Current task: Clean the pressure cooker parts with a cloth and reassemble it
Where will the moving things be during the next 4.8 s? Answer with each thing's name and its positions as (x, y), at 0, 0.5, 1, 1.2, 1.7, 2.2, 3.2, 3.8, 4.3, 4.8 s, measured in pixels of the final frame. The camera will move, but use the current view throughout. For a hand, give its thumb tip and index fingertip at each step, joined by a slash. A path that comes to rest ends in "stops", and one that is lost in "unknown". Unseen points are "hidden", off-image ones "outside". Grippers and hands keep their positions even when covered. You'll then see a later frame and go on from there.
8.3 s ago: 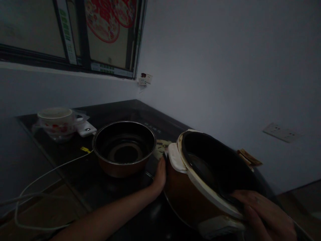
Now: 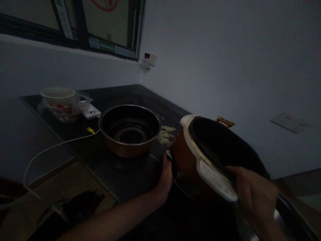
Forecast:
brown and white pressure cooker base: (218, 164) (215, 155) (210, 153) (216, 154) (208, 155) (223, 159) (220, 161) (214, 159) (211, 161) (212, 162)
small dark cleaning cloth: (170, 157) (176, 141) hidden hidden hidden (244, 177) (253, 172) (228, 177) (250, 179) (237, 181)
left hand: (168, 155)/(167, 148) (175, 150)/(172, 136) (192, 191)/(196, 171) (204, 200)/(218, 192) (238, 207)/(263, 204) (255, 186)/(268, 175) (239, 175)/(232, 166) (214, 155)/(207, 154) (204, 151)/(202, 155) (204, 149)/(202, 153)
right hand: (238, 173)/(224, 169) (210, 149)/(208, 160) (196, 139)/(195, 146) (212, 145)/(204, 137) (245, 234)/(232, 214) (229, 194)/(236, 183) (250, 183)/(249, 168) (227, 187)/(224, 177) (233, 193)/(240, 178) unknown

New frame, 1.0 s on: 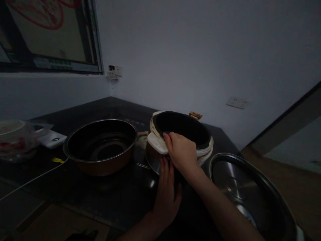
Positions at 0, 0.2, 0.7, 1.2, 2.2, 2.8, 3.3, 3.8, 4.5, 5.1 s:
brown and white pressure cooker base: (180, 143) (181, 142) (180, 145) (188, 144) (185, 147) (183, 147) (181, 149) (182, 150) (182, 149) (184, 148)
small dark cleaning cloth: hidden hidden hidden (211, 153) (214, 147) (202, 158) (212, 153) (207, 158) (201, 164) (207, 157)
left hand: (176, 182)/(173, 162) (186, 185)/(195, 173) (209, 179)/(223, 169) (214, 157)/(220, 146) (200, 153)/(196, 148) (180, 144)/(177, 145) (173, 143)/(173, 147) (172, 141)/(173, 145) (203, 153)/(196, 154) (198, 152)/(189, 149)
right hand: (165, 135)/(168, 141) (175, 136)/(170, 131) (218, 198)/(209, 186) (203, 172)/(207, 160) (212, 156)/(212, 146) (201, 167)/(200, 159) (202, 169)/(206, 155) unknown

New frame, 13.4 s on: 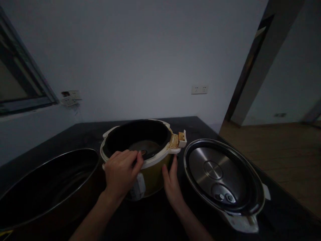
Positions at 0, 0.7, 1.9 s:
brown and white pressure cooker base: (139, 158) (144, 154) (144, 155)
small dark cleaning cloth: hidden (173, 162) (170, 170)
left hand: (140, 152)/(138, 163) (157, 145)/(156, 156) (142, 160)/(143, 154)
right hand: (164, 165)/(174, 152) (167, 169)/(177, 154) (157, 186)/(170, 168)

